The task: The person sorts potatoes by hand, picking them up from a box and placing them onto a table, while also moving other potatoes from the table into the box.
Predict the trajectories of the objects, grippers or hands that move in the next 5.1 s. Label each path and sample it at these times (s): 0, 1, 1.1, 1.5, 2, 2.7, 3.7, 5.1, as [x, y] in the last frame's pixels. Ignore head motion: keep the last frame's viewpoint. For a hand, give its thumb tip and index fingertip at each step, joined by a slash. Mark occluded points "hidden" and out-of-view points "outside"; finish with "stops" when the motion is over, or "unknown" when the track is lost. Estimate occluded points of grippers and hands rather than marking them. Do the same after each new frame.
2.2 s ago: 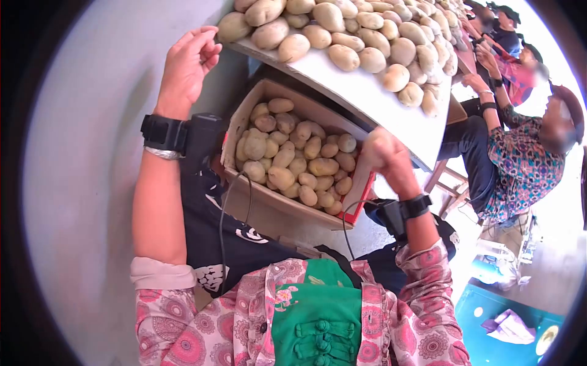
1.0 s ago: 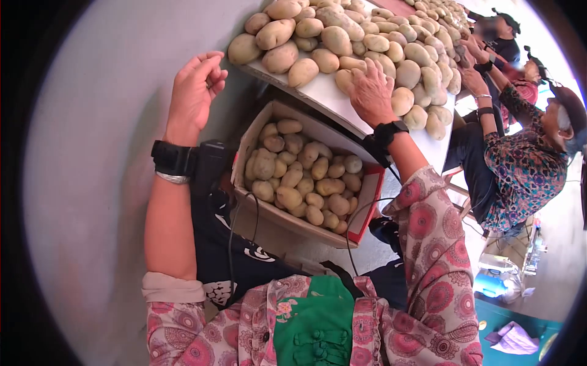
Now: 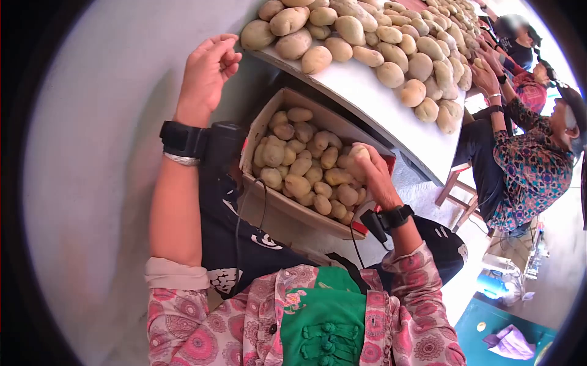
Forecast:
plump pale potato: [349, 29] [349, 29] [349, 29] [349, 29] [348, 27] [377, 166] hidden hidden
left hand: [230, 39]/[235, 38] [229, 41]/[233, 40] [229, 42]/[233, 40] [224, 39]/[229, 38] [228, 37]/[234, 35] [243, 45]/[246, 44] [284, 32]/[275, 18] [312, 128]/[311, 133]
right hand: [358, 156]/[354, 151] [320, 155]/[318, 148] [321, 153]/[317, 145] [349, 43]/[363, 25] [337, 33]/[360, 20] [367, 172]/[374, 158] [402, 160]/[394, 153] [473, 106]/[464, 99]

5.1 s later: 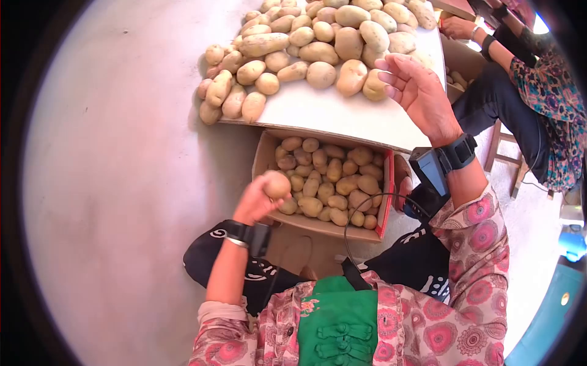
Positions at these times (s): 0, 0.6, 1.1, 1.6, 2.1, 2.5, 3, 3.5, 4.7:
oblong yellow potato: [219, 88] [219, 88] [219, 86] [221, 84] [245, 146] [297, 171] [279, 180] hidden hidden
large long potato: [264, 44] [264, 44] [264, 44] [264, 44] [264, 44] [264, 44] [264, 44] [264, 44] [273, 110]
left hand: [268, 173]/[278, 172] [244, 153]/[233, 147] [237, 98]/[216, 81] [229, 91]/[209, 80] [251, 152]/[238, 140] [288, 182]/[289, 159] [224, 144]/[225, 134] [188, 138]/[188, 131] [182, 142]/[182, 135]
right hand: [402, 58]/[385, 57] [388, 59]/[372, 60] [384, 56]/[369, 61] [379, 52]/[361, 62] [396, 61]/[371, 73] [398, 71]/[373, 83] [364, 71]/[343, 86] [269, 71]/[272, 53] [261, 95]/[262, 110]

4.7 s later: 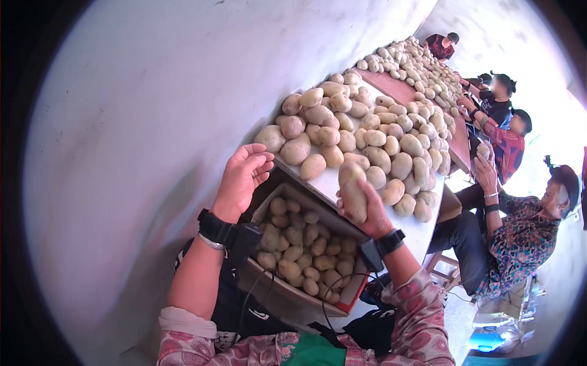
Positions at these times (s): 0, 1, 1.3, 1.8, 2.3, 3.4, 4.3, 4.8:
large long potato: [353, 190] [299, 222] [290, 206] stops
oval peach-toned potato: [313, 167] [313, 167] [313, 167] [313, 167] [309, 172] [327, 259] hidden hidden
oval yellow potato: [328, 136] [328, 136] [328, 136] [328, 136] [328, 136] [328, 136] [331, 135] [329, 154]
left hand: [262, 157]/[263, 149] [234, 158]/[237, 151] [231, 154]/[234, 146] [230, 151]/[234, 144] [236, 150]/[240, 144] [252, 152]/[254, 145] [327, 145]/[338, 125] [331, 165]/[329, 149]
right hand: [361, 177]/[341, 183] [291, 226]/[294, 222] [288, 208]/[299, 190] [294, 206]/[293, 191] [306, 173]/[318, 161] [332, 256]/[324, 254] [349, 259]/[343, 249] [377, 231]/[370, 226]

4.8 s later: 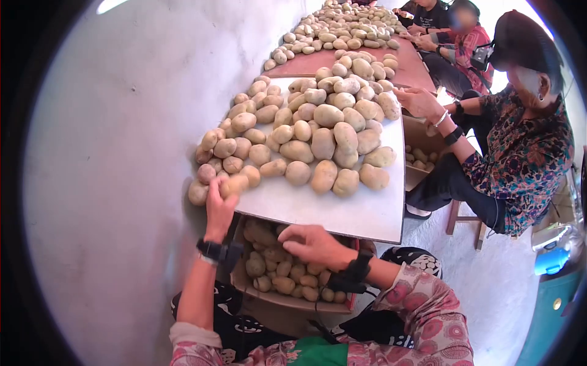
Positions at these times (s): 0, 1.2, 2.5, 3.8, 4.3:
small pinkish potato: [206, 173] [206, 173] [228, 231] hidden hidden
left hand: [234, 196]/[227, 182] [217, 210]/[203, 192] [227, 229]/[225, 220] [211, 201]/[197, 185] [235, 199]/[220, 183]
right hand: [287, 244]/[282, 239] [293, 240]/[289, 235] [357, 168]/[341, 172] [368, 151]/[348, 157] [365, 152]/[342, 156]

